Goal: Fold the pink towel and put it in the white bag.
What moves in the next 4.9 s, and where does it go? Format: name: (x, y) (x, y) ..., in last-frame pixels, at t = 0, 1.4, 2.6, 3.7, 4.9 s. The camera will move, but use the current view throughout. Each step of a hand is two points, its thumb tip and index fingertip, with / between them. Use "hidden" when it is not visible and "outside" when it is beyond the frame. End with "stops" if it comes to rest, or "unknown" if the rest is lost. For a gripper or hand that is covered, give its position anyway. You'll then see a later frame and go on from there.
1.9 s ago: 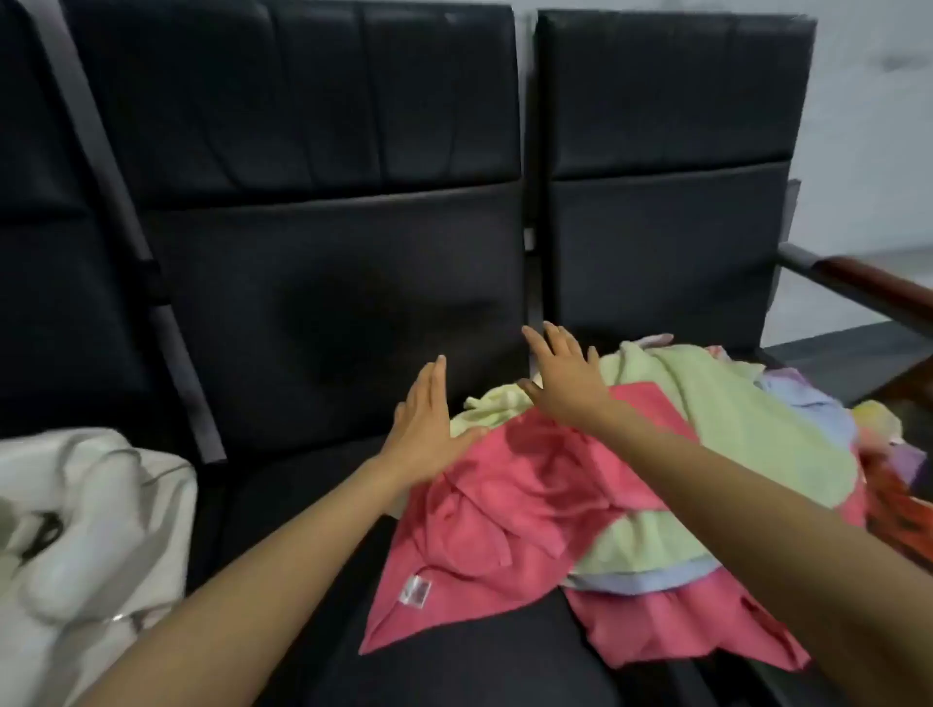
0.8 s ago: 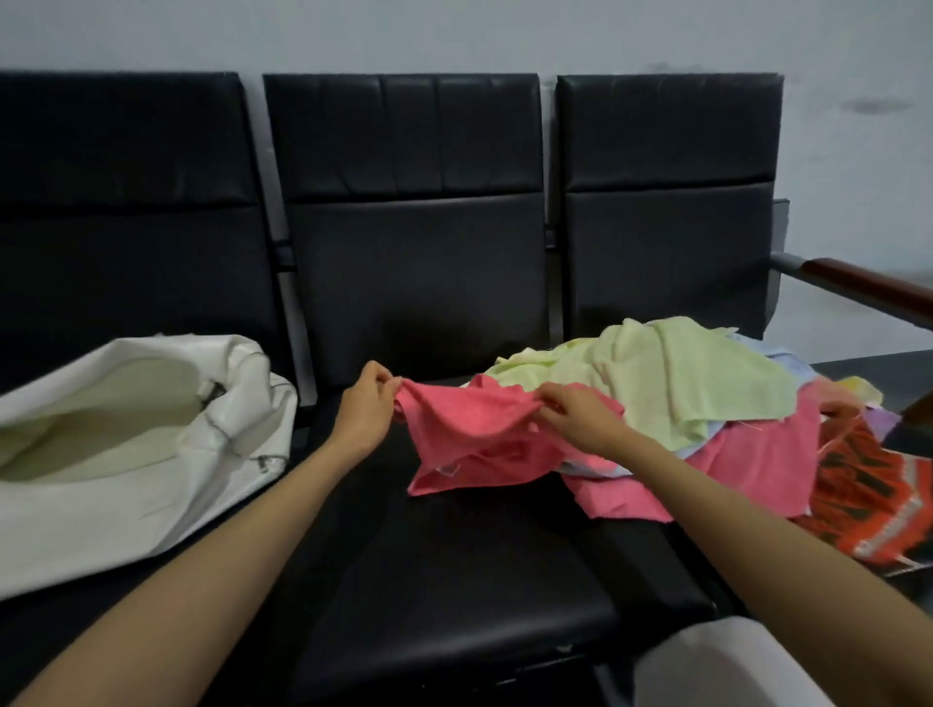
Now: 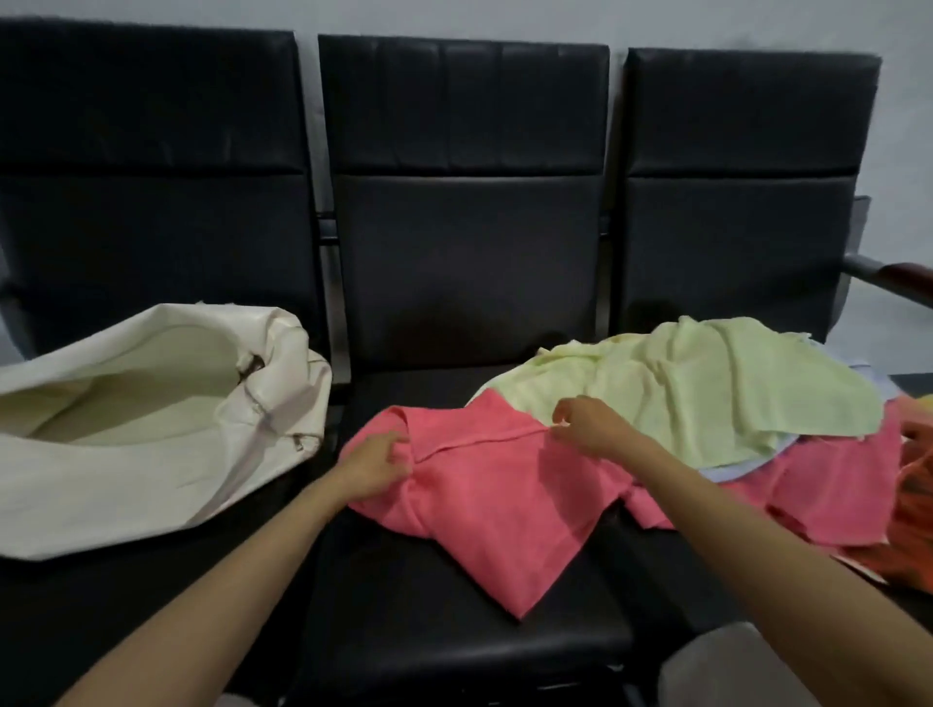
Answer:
pink towel: (493, 488) (472, 526) (469, 462) (459, 425) (485, 499)
left hand: (410, 467)/(410, 437) (377, 416)/(373, 422) (362, 515)/(345, 516) (400, 458)/(384, 466) (364, 457)/(363, 445)
right hand: (550, 424)/(556, 417) (601, 412)/(595, 414) (578, 450)/(590, 455) (556, 435)/(577, 441) (580, 426)/(582, 417)

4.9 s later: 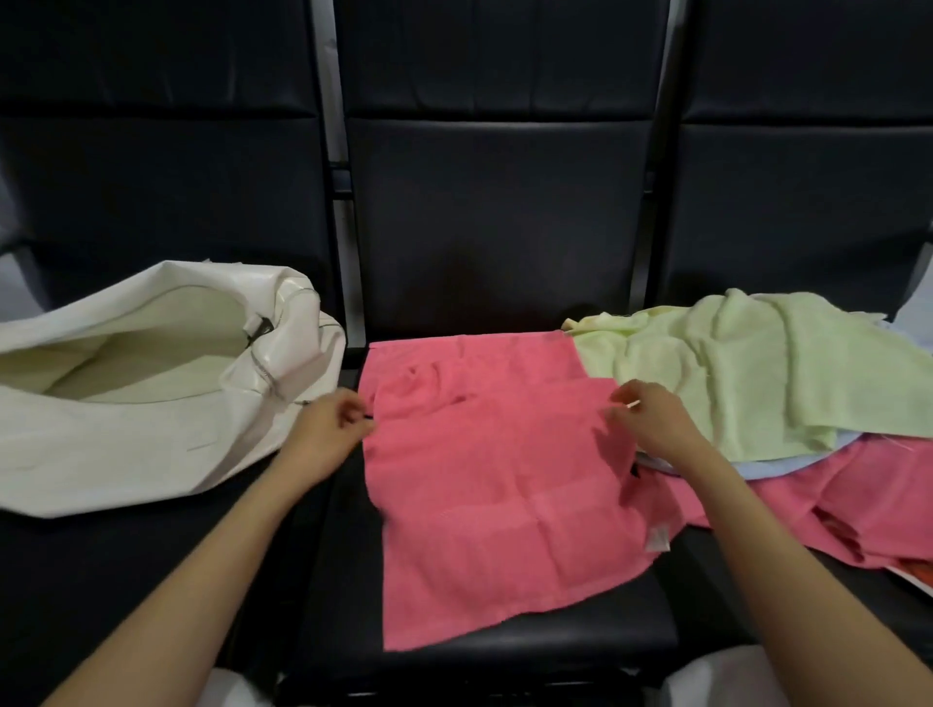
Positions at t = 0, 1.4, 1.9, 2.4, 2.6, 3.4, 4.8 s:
pink towel: (499, 484) (489, 452) (492, 409) (513, 363) (501, 398) (480, 465) (475, 482)
left hand: (373, 431)/(372, 418) (362, 510)/(358, 503) (327, 388)/(355, 373) (218, 203)/(240, 165) (148, 140)/(209, 137) (349, 334)/(350, 339) (352, 355)/(344, 351)
right hand: (607, 408)/(609, 398) (622, 507)/(626, 519) (681, 336)/(659, 321) (916, 111)/(887, 110) outside/(922, 101) (578, 291)/(575, 297) (648, 322)/(642, 324)

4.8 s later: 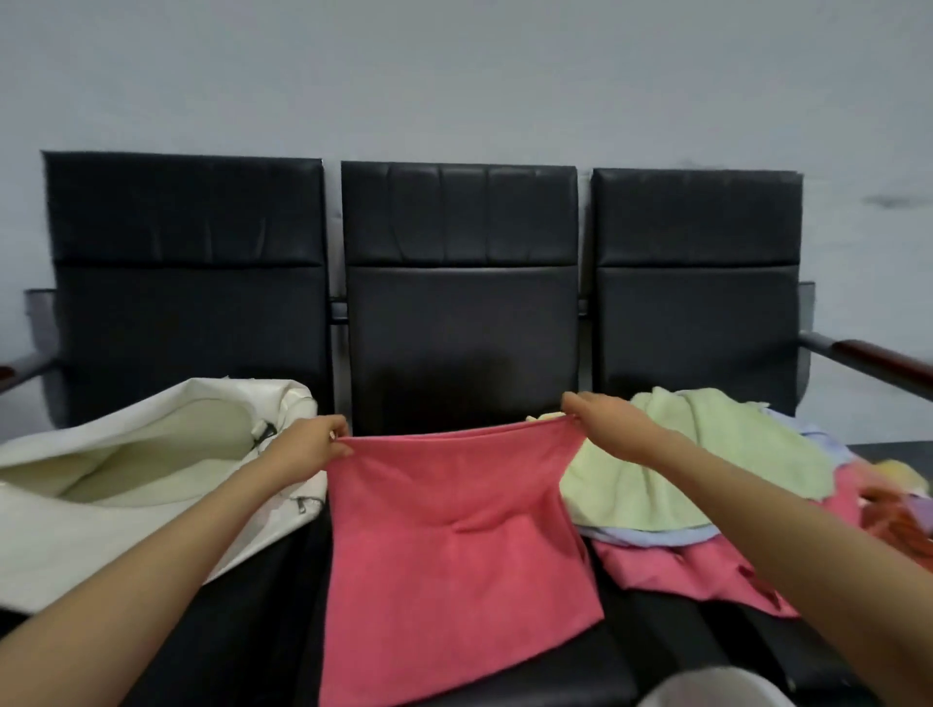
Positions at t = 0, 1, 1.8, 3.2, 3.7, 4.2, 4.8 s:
pink towel: (452, 554) (481, 494) (468, 532) (462, 592) (459, 602) (446, 591) (464, 603)
left hand: (350, 448)/(343, 445) (331, 347)/(345, 341) (294, 488)/(314, 482) (353, 559)/(354, 527) (496, 547)/(507, 538) (549, 536)/(530, 555) (540, 529)/(540, 543)
right hand: (579, 413)/(574, 415) (633, 332)/(621, 320) (597, 457)/(590, 445) (579, 518)/(576, 508) (579, 521)/(581, 525) (577, 553)/(558, 556) (557, 523)/(561, 544)

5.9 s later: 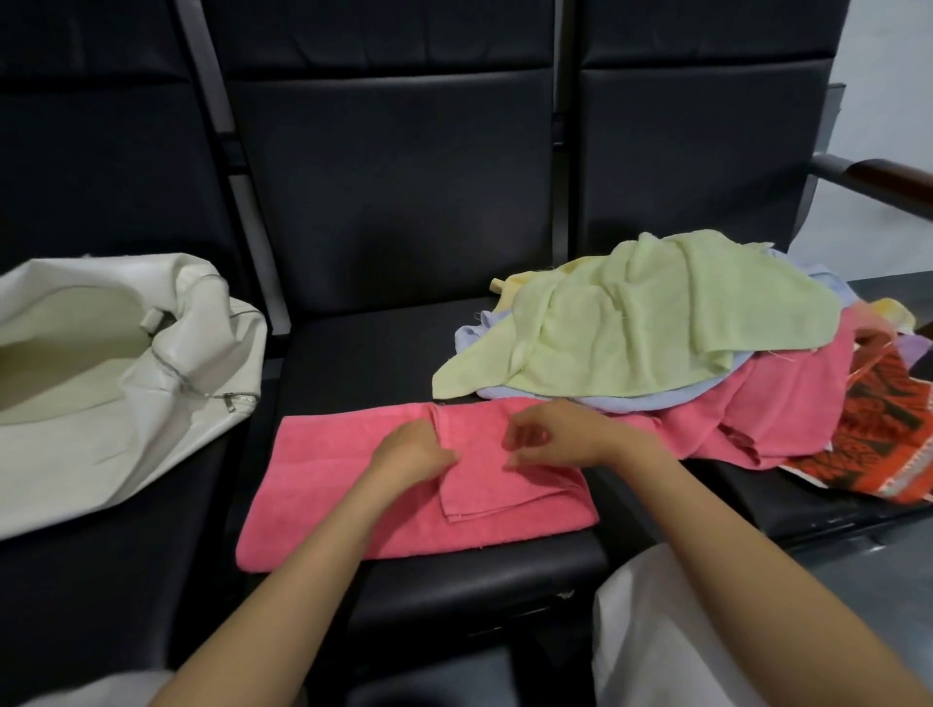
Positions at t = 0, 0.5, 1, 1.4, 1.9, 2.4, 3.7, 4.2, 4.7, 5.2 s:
pink towel: (423, 493) (424, 485) (411, 473) (449, 481) (428, 474) (426, 473) (432, 459) (433, 457) (411, 454) (421, 457)
left hand: (451, 453)/(432, 459) (472, 428)/(463, 428) (495, 440)/(486, 412) (512, 387)/(522, 397) (311, 456)/(336, 444) (293, 477)/(280, 480) (396, 463)/(400, 422) (395, 453)/(391, 415) (398, 473)/(370, 431) (364, 455)/(351, 466)
right hand: (505, 462)/(506, 450) (549, 422)/(558, 424) (546, 394)/(553, 399) (571, 365)/(576, 354) (490, 447)/(490, 434) (484, 503)/(464, 435) (475, 426)/(465, 382) (485, 429)/(476, 413) (425, 456)/(421, 408) (452, 435)/(491, 439)

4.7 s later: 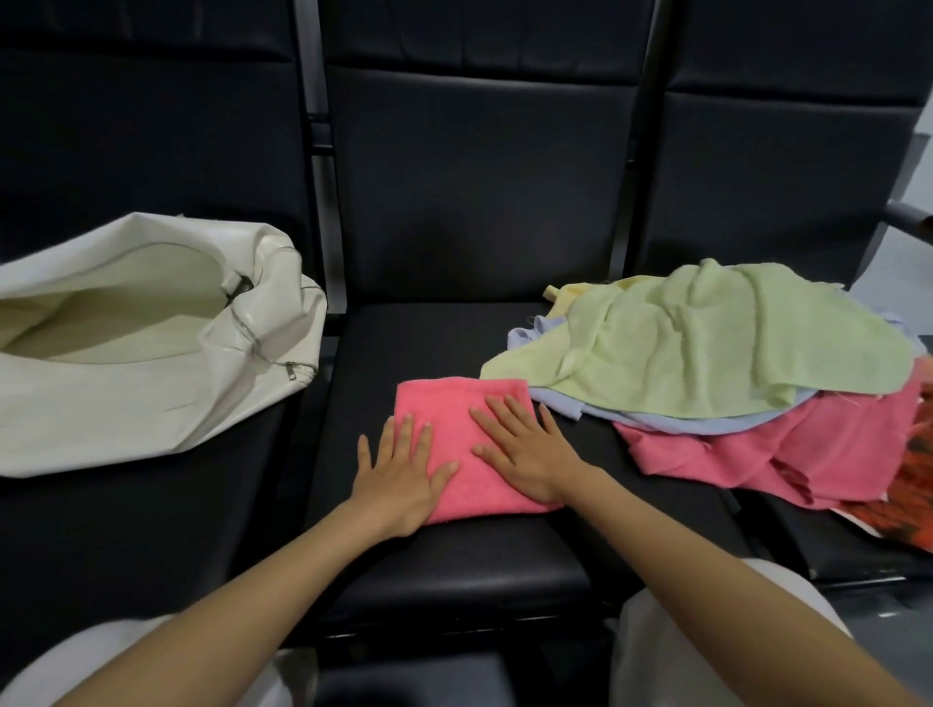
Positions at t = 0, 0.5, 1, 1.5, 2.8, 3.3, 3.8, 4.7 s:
pink towel: (464, 445) (471, 450) (475, 403) (490, 400) (325, 370) (139, 325) (135, 337) (133, 322)
left hand: (450, 461)/(424, 417) (416, 439)/(400, 448) (409, 374)/(420, 348) (435, 391)/(428, 321) (250, 373)/(249, 333) (61, 324)/(84, 317) (92, 372)/(88, 339) (70, 343)/(70, 323)
right hand: (483, 448)/(475, 402) (501, 432)/(540, 441) (525, 378)/(529, 334) (542, 406)/(539, 340) (372, 363)/(371, 323) (167, 305)/(140, 280) (139, 332)/(146, 330) (148, 337)/(155, 338)

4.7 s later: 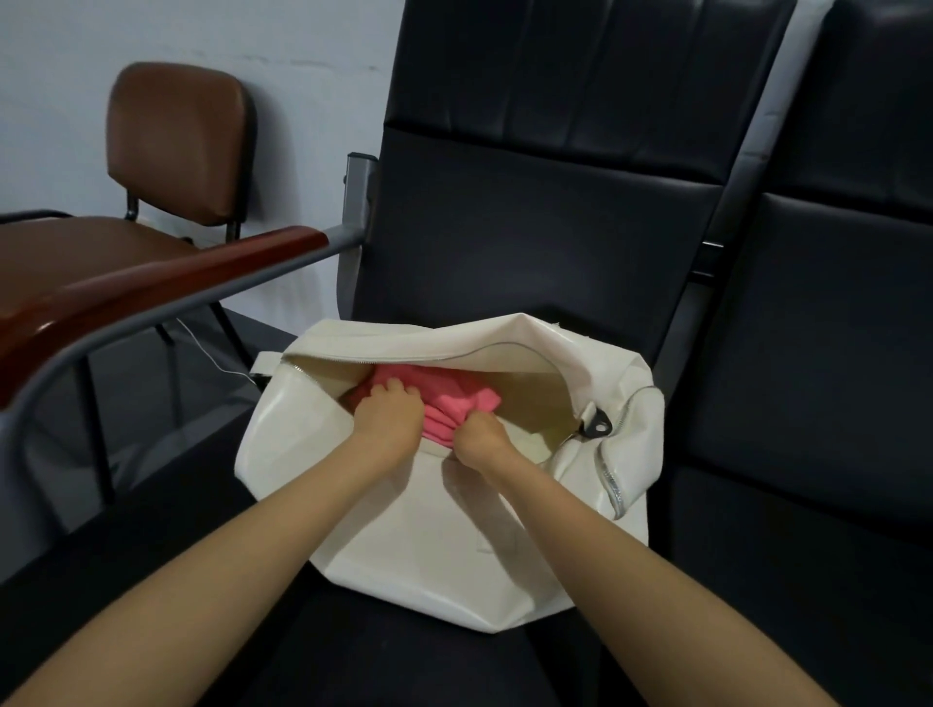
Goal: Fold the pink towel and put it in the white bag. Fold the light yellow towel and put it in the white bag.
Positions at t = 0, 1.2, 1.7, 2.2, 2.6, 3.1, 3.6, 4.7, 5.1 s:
left hand: (397, 417)/(399, 392) (669, 513)/(663, 427) outside outside outside outside outside (739, 649)/(726, 621) (848, 668)/(820, 632)
right hand: (465, 435)/(462, 432) (791, 518)/(778, 432) outside outside outside outside outside outside outside

